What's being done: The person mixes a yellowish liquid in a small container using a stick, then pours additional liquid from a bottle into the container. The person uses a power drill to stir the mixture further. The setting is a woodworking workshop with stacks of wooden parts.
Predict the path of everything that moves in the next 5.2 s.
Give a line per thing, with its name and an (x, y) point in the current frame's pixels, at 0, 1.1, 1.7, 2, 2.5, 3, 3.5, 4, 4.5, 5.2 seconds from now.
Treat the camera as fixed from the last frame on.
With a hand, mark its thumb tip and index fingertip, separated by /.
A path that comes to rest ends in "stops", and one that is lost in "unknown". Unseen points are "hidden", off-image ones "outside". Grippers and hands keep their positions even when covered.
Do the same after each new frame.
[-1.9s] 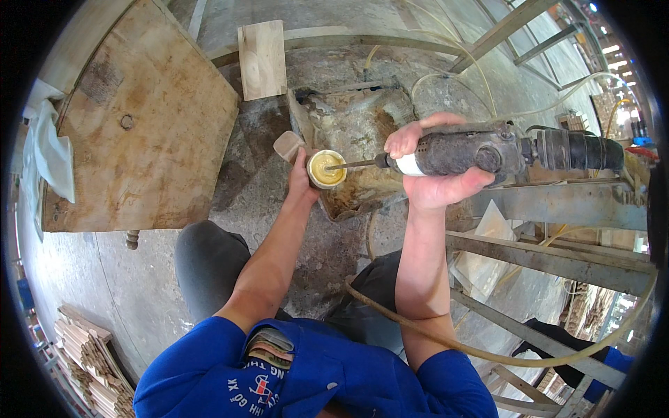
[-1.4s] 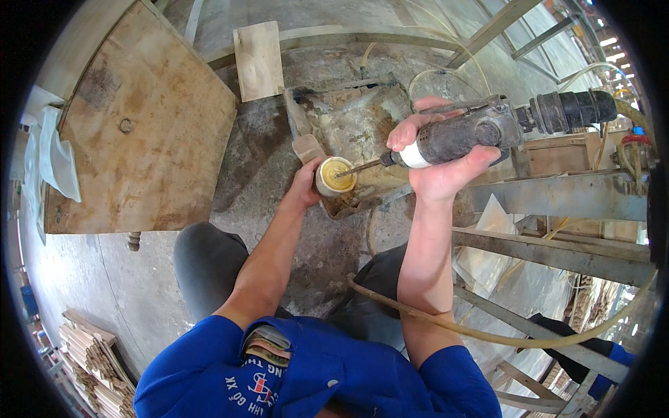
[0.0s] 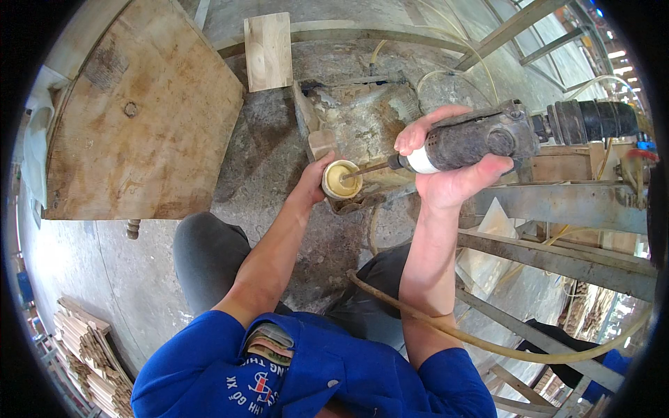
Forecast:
small round cup of yellowish mixture: (342, 180) (339, 166) (334, 169) (332, 167) (335, 171) (336, 172) (333, 172) (336, 174) (333, 170) (331, 163)
pneumatic drill with mixing bit: (470, 141) (468, 130) (473, 136) (467, 136) (466, 139) (463, 140) (464, 136) (468, 141) (466, 144) (457, 152)
left hand: (333, 150)/(347, 158) (323, 141)/(338, 145) (314, 142)/(331, 147) (310, 141)/(326, 144) (315, 144)/(331, 149) (316, 145)/(332, 150) (315, 146)/(330, 151) (320, 148)/(335, 153) (315, 145)/(331, 149) (300, 148)/(317, 144)
right hand: (519, 175)/(431, 118) (493, 144)/(442, 111) (517, 167)/(436, 116) (518, 169)/(433, 117) (513, 172)/(429, 120) (511, 169)/(425, 121) (514, 167)/(424, 122) (511, 172)/(428, 122) (514, 181)/(429, 123) (509, 199)/(424, 120)

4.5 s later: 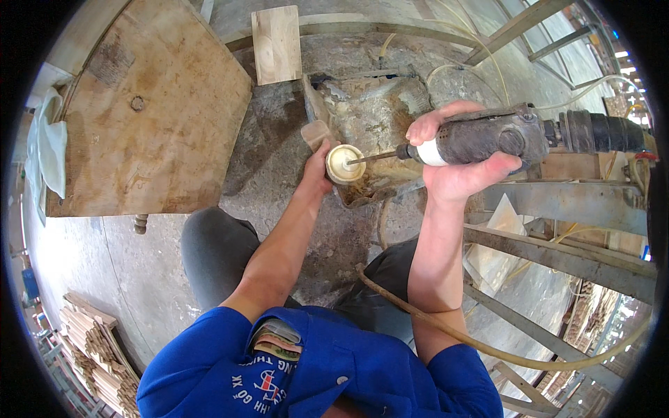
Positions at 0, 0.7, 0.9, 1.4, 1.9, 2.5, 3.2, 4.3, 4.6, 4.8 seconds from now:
left hand: (326, 138)/(342, 143) (311, 142)/(329, 138) (314, 142)/(331, 138) (315, 144)/(334, 139) (318, 144)/(336, 140) (333, 145)/(351, 149) (326, 140)/(343, 144) (333, 143)/(350, 147) stops
right hand: (527, 177)/(443, 117) (522, 195)/(439, 114) (522, 200)/(443, 112) (523, 207)/(446, 110) (523, 198)/(441, 118) (519, 185)/(438, 119) (526, 179)/(439, 120) stops

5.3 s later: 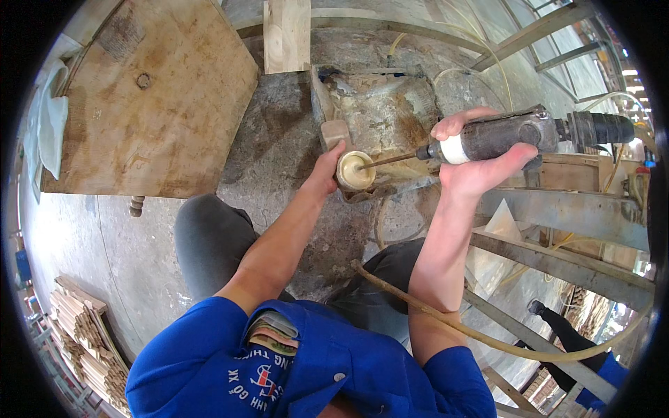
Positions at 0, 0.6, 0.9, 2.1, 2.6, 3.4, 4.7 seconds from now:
small round cup of yellowish mixture: (355, 171) (342, 162) (339, 159) (337, 155) (336, 154) (342, 150) (336, 142)
pneumatic drill with mixing bit: (495, 137) (493, 129) (496, 132) (492, 137) (488, 142) (482, 161) (496, 174)
left hand: (344, 141)/(356, 147) (327, 135)/(342, 141) (322, 134)/(339, 138) (316, 130)/(336, 134) (311, 133)/(334, 132) (309, 137)/(332, 126) (299, 131)/(319, 119)
right hand: (543, 161)/(466, 120) (534, 148)/(467, 109) (535, 151)/(469, 109) (531, 162)/(462, 109) (528, 176)/(451, 109) (525, 224)/(447, 124) (536, 239)/(473, 129)

